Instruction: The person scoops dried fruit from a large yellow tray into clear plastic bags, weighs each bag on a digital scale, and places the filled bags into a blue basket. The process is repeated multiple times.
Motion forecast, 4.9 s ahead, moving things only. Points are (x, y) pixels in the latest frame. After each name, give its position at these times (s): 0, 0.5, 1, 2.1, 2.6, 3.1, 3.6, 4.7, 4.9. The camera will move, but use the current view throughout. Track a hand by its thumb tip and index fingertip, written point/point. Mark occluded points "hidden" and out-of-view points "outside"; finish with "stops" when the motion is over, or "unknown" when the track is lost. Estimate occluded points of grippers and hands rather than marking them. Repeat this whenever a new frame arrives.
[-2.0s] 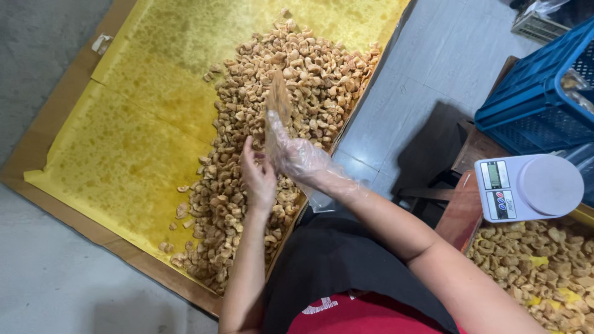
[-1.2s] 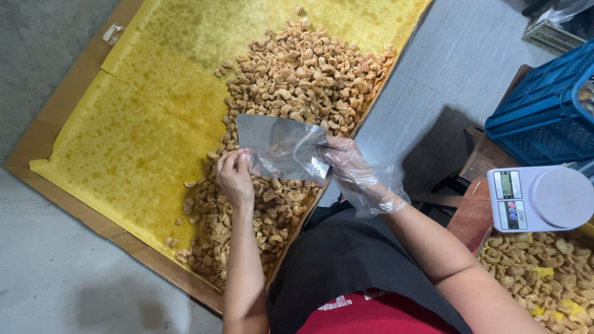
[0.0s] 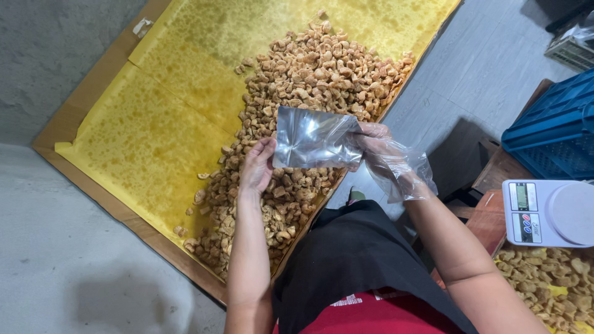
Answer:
clear plastic pouch: (316, 139) (320, 142) (323, 133) (344, 49) (306, 44) (301, 67) (323, 78) (344, 65) (343, 67)
handful of dried fruit pieces: hidden hidden hidden hidden hidden (339, 85) (357, 38) hidden hidden
left hand: (271, 144)/(275, 140) (278, 149)/(281, 138) (273, 136)/(280, 138) (334, 52)/(339, 48) (293, 55)/(291, 22) (286, 82)/(277, 56) (326, 89)/(311, 66) (349, 77)/(330, 48) (345, 79)/(332, 54)
right hand: (354, 142)/(343, 135) (357, 138)/(347, 133) (359, 131)/(354, 132) (351, 44)/(345, 47) (384, 56)/(390, 66) (336, 58)/(338, 80) (376, 9)/(345, 26) (375, 7)/(360, 31) (368, 8)/(354, 28)

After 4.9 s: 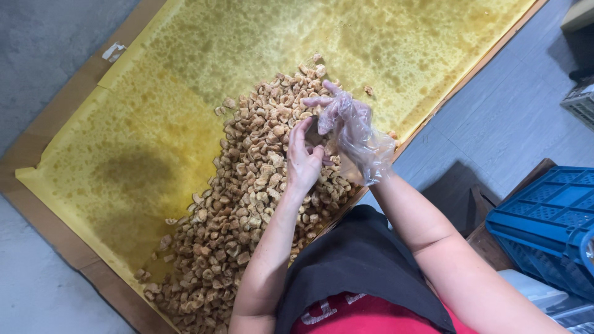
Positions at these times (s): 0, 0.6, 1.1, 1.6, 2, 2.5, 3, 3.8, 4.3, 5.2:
clear plastic pouch: (317, 136) (278, 149) (231, 155) (255, 148) (257, 150) (316, 126) (322, 129) (308, 137) (300, 147) (284, 150)
handful of dried fruit pieces: hidden hidden hidden hidden (308, 146) (339, 96) (340, 104) (357, 100) hidden hidden
left hand: (318, 150)/(309, 120) (263, 158)/(262, 123) (222, 167)/(213, 134) (243, 161)/(239, 130) (249, 164)/(245, 130) (313, 142)/(304, 107) (321, 140)/(309, 107) (298, 145)/(299, 116) (291, 154)/(295, 125) (273, 161)/(277, 132)
right hand: (341, 104)/(327, 113) (325, 97)/(327, 89) (280, 164)/(271, 145) (338, 115)/(345, 117) (320, 124)/(320, 130) (375, 77)/(347, 77) (357, 83)/(363, 70) (371, 77)/(370, 77) (319, 107)/(317, 101) (354, 165)/(350, 150)

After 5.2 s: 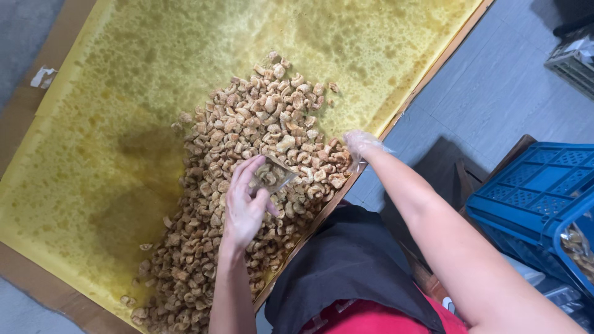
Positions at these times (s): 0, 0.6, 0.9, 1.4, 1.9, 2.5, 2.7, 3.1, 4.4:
clear plastic pouch: (273, 175) (284, 168) (322, 183) (580, 317) outside outside outside outside outside
white digital scale: hidden (543, 332) (543, 332) (543, 332) (543, 332) (504, 288) (487, 276) (483, 280) (541, 316)
left hand: (260, 194)/(262, 158) (272, 185)/(278, 151) (309, 193)/(318, 162) (562, 315)/outside outside (545, 243)/(535, 236) (517, 240)/(505, 248) (533, 252)/(522, 251) outside
right hand: (355, 162)/(349, 144) (304, 172)/(287, 145) (411, 190)/(412, 167) outside outside outside/(515, 333) (486, 319)/(509, 313) (487, 317)/(483, 306) outside

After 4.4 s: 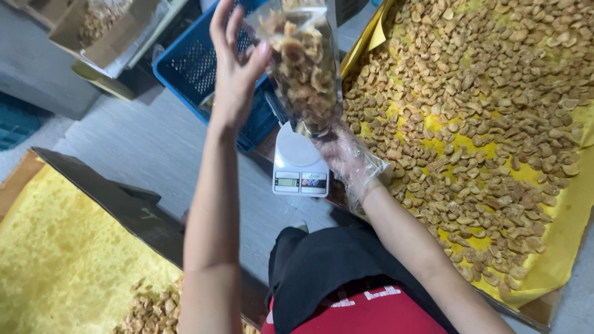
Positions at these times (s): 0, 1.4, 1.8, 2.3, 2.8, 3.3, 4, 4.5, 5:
clear plastic pouch: (303, 70) (259, 122) (252, 138) (293, 123) (304, 132) stops
dried fruit piece: hidden hidden hidden hidden hidden hidden hidden (192, 301) (220, 204)
left hand: (268, 54)/(228, 5) (233, 105)/(219, 109) (228, 140)/(217, 133) (283, 124)/(280, 120) (245, 149)/(230, 156) outside outside outside (182, 300)/(158, 297)
right hand: (332, 118)/(317, 114) (298, 142)/(281, 137) (286, 154)/(272, 153) (365, 146)/(366, 139) (334, 157)/(333, 152) (239, 256)/(234, 256) (195, 282)/(199, 283) (207, 293)/(207, 296) (230, 204)/(219, 199)

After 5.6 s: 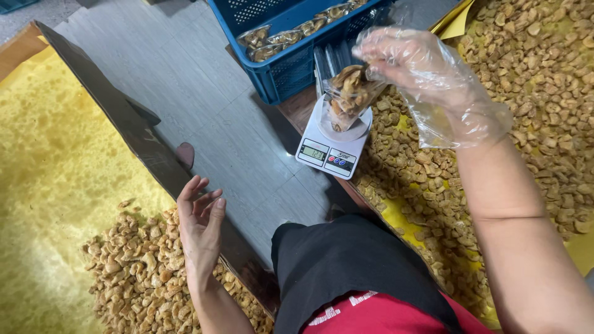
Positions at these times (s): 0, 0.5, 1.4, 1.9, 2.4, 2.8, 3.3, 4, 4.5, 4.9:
clear plastic pouch: (350, 96) (350, 96) (337, 83) (345, 64) (336, 79) (349, 83) (354, 185) (334, 191) (338, 188) (328, 194)
left hand: (222, 200)/(197, 178) (220, 190)/(211, 172) (336, 50)/(322, 53) outside/(337, 6) (346, 47)/(341, 38) (369, 37)/(358, 37) (361, 144)/(346, 134) (354, 137)/(353, 128) (317, 152)/(308, 139) (319, 144)/(326, 128)
right hand: (370, 69)/(359, 55) (401, 59)/(394, 45) (362, 141)/(352, 134) (375, 123)/(362, 106) (363, 136)/(361, 121) (369, 142)/(357, 125) (408, 170)/(389, 159) (358, 137)/(353, 130) (369, 137)/(362, 133) (352, 143)/(341, 141)

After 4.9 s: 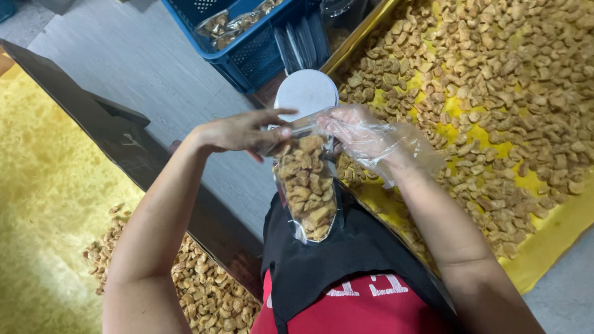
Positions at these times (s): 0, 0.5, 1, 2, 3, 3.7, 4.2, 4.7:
clear plastic pouch: (305, 180) outside (268, 55) (245, 54) hidden hidden hidden hidden
clear plastic pouch: hidden hidden hidden (310, 93) (204, 220) (162, 281) (168, 280) (184, 288)
left hand: (285, 131)/(295, 114) outside (268, 51)/(268, 39) (301, 94)/(300, 99) (220, 217)/(220, 223) (187, 298)/(176, 297) (198, 293)/(191, 285) (203, 292)/(179, 287)
right hand: (319, 126)/(310, 125) (339, 54)/(338, 39) (348, 67)/(349, 71) (353, 80)/(350, 81) (201, 223)/(210, 222) (184, 298)/(182, 288) (186, 291)/(192, 284) (181, 291)/(176, 282)

